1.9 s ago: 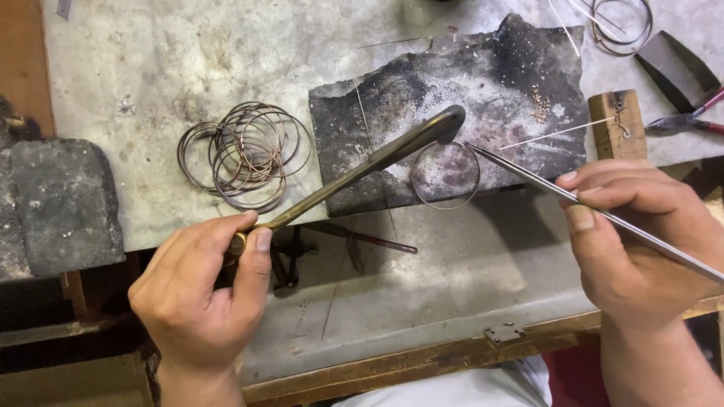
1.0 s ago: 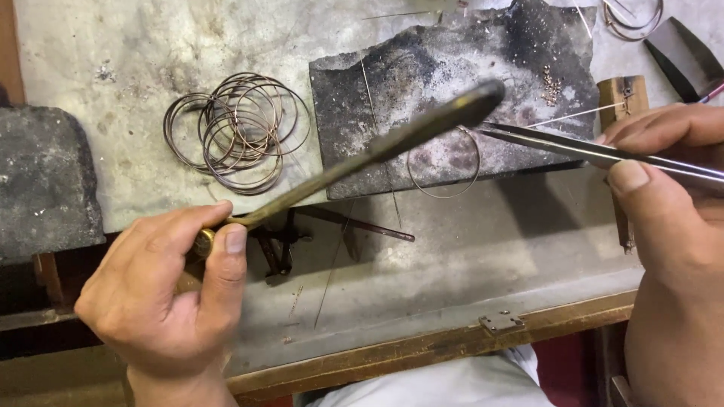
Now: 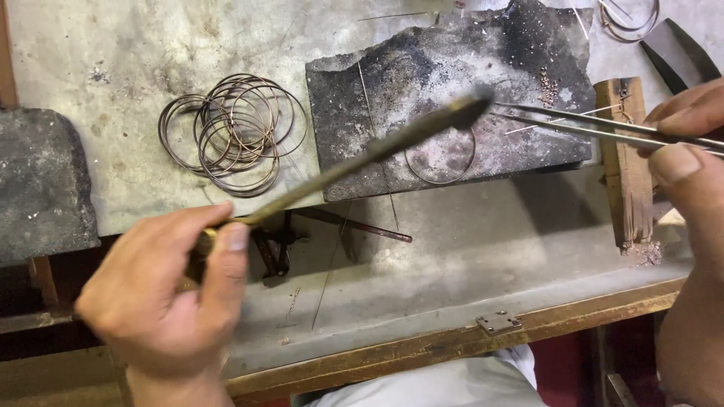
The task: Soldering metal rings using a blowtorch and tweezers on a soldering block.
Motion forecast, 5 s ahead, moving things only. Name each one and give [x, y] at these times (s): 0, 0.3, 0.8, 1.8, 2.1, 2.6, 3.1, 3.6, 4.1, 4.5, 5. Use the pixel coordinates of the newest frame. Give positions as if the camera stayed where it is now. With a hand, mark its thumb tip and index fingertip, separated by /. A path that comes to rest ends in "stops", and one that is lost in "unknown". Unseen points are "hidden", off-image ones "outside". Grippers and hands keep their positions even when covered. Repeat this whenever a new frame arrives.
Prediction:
brass blowtorch: [339, 172] [250, 142] [271, 152] [288, 168] [317, 186] [296, 175] [299, 179] [298, 174] [283, 171] [320, 179] [327, 169]
steel tweezers: [628, 133] [622, 107] [618, 149] [596, 211] [601, 197] [617, 174] [616, 157] [625, 154] [618, 172] [599, 161] [608, 216]
thin metal ring: [440, 148] [440, 148] [440, 148] [471, 129] [456, 126] [456, 126] [451, 136] [445, 144] [448, 147] [443, 152] [458, 149]
left hand: [231, 225]/[224, 207] [159, 229]/[157, 211] [168, 230]/[165, 214] [175, 238]/[169, 219] [201, 234]/[194, 223] [187, 231]/[178, 217] [187, 235]/[181, 219] [186, 236]/[178, 217] [174, 238]/[169, 220] [209, 234]/[203, 219] [217, 227]/[209, 209]
right hand: [660, 159]/[641, 135] [617, 110]/[611, 107] [621, 146]/[600, 131] [604, 239]/[586, 203] [623, 217]/[606, 207] [636, 181]/[642, 172] [624, 166]/[628, 149] [636, 157]/[621, 146] [602, 185]/[603, 166] [612, 149]/[594, 165] [585, 216]/[615, 202]

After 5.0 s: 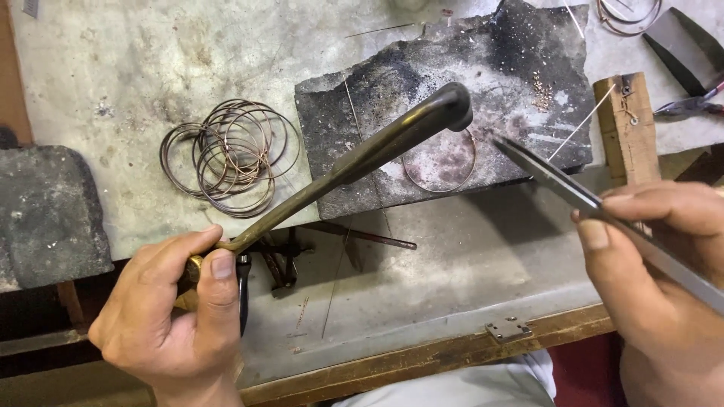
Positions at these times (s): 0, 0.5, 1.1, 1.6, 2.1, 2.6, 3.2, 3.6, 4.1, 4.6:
brass blowtorch: [321, 188] [332, 194] [339, 195] [343, 193] [341, 192] [345, 192] stops
steel tweezers: [613, 222] [598, 225] [603, 199] [596, 208] [590, 204] stops
left hand: [216, 252]/[209, 233] [226, 255]/[219, 236] [235, 250]/[226, 232] [243, 244]/[233, 229] [238, 246]/[229, 229] [243, 246]/[234, 229] stops
right hand: [589, 222]/[620, 207] [568, 225]/[586, 209] [597, 206]/[628, 194] [583, 203]/[609, 198] stops

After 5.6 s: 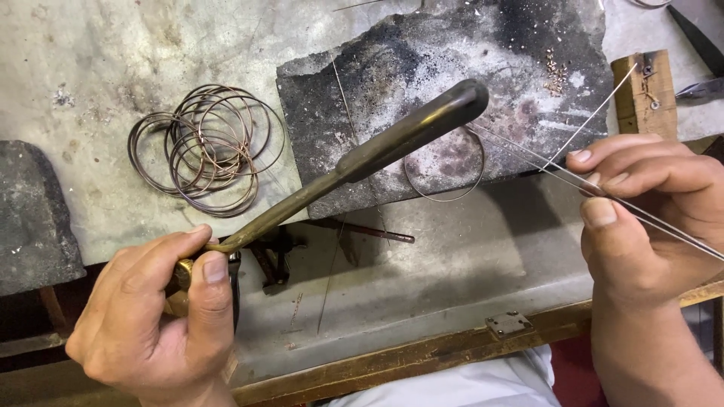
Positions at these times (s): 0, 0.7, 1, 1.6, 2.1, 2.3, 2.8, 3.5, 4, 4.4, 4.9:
brass blowtorch: [324, 184] [340, 185] [336, 183] [338, 184] [336, 185] [335, 185] [340, 186] [340, 185] [341, 184] [340, 185] [320, 182]
left hand: [208, 253]/[198, 232] [223, 252]/[213, 232] [220, 251]/[210, 231] [220, 249]/[210, 231] [219, 253]/[209, 234] [218, 251]/[210, 234] [223, 250]/[213, 233] [224, 250]/[214, 234] [222, 252]/[213, 234] [221, 252]/[212, 234] [206, 252]/[198, 234]
right hand: [596, 196]/[626, 191] [594, 194]/[622, 188] [595, 195]/[623, 189] [594, 195]/[622, 190] [594, 195]/[623, 190] [595, 197]/[625, 190] [594, 198]/[625, 193] [595, 199]/[628, 191] [595, 197]/[626, 191] [597, 196]/[627, 192] [612, 201]/[641, 187]

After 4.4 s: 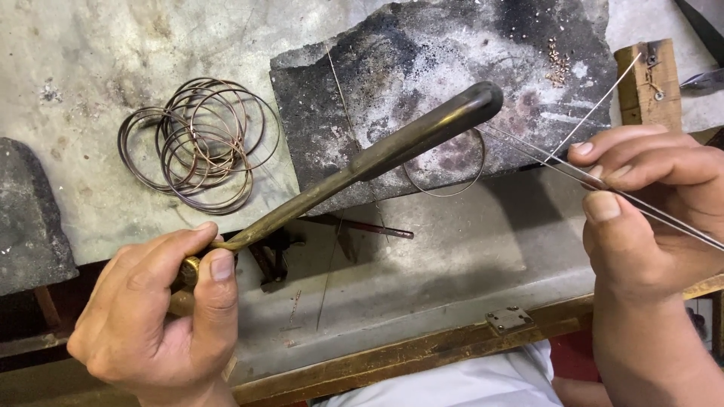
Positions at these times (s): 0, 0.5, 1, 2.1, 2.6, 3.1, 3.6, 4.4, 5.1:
brass blowtorch: [336, 181] [315, 178] [328, 176] [337, 178] [338, 177] [340, 178] [335, 179] [338, 181] [307, 174]
steel tweezers: [606, 189] [613, 187] [608, 188] [604, 186] [605, 186] [605, 187] [603, 187] [605, 188] [634, 198]
left hand: [214, 251]/[205, 233] [198, 251]/[190, 233] [209, 250]/[200, 230] [216, 250]/[206, 230] [217, 252]/[207, 231] [218, 251]/[208, 231] [218, 247]/[208, 230] [218, 250]/[208, 233] [195, 251]/[186, 232]
right hand: [599, 189]/[629, 185] [613, 194]/[643, 180] [605, 188]/[629, 178] [602, 189]/[629, 181] [602, 191]/[631, 181] [601, 192]/[632, 181] [602, 191]/[630, 183] [600, 192]/[631, 181] [663, 229]/[670, 202]

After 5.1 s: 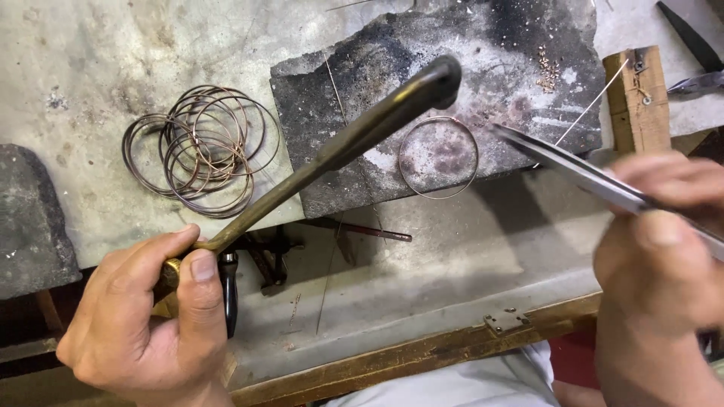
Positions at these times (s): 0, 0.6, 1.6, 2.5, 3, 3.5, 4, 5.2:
brass blowtorch: [303, 176] [273, 174] [317, 176] [317, 178] [319, 178] [324, 180] [325, 179] [256, 166]
steel tweezers: [622, 197] [655, 239] [632, 232] [589, 204] [592, 206] [588, 205] [588, 205] [625, 186]
silver solder wire: [583, 115] [579, 113] [562, 75] [530, 39] [528, 46] [521, 47] [516, 45] [560, 92]
left hand: [194, 251]/[185, 233] [185, 250]/[174, 228] [204, 249]/[197, 233] [201, 250]/[191, 230] [206, 247]/[195, 227] [208, 249]/[198, 229] [209, 248]/[199, 228] [170, 248]/[159, 227]
right hand: [651, 227]/[657, 201] [673, 246]/[669, 233] [622, 223]/[646, 215] [574, 198]/[604, 197] [579, 201]/[609, 198] [573, 196]/[603, 198] [572, 195]/[600, 197] [603, 174]/[622, 159]

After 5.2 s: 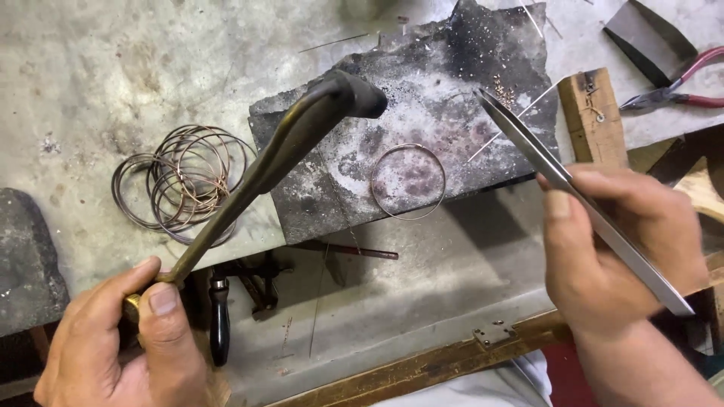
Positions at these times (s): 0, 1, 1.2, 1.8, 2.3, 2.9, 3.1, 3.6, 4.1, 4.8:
brass blowtorch: [240, 198] [245, 201] [247, 200] [297, 216] [305, 210] stops
steel tweezers: [583, 201] [561, 177] [560, 176] [566, 211] [556, 213] stops
left hand: [159, 281]/[149, 261] [164, 281]/[154, 259] [165, 281]/[153, 259] [185, 280]/[179, 262] [199, 277]/[189, 259] stops
right hand: [562, 191]/[578, 176] [542, 165]/[562, 158] [541, 164]/[559, 157] [557, 212]/[571, 202] [544, 214]/[558, 206] stops

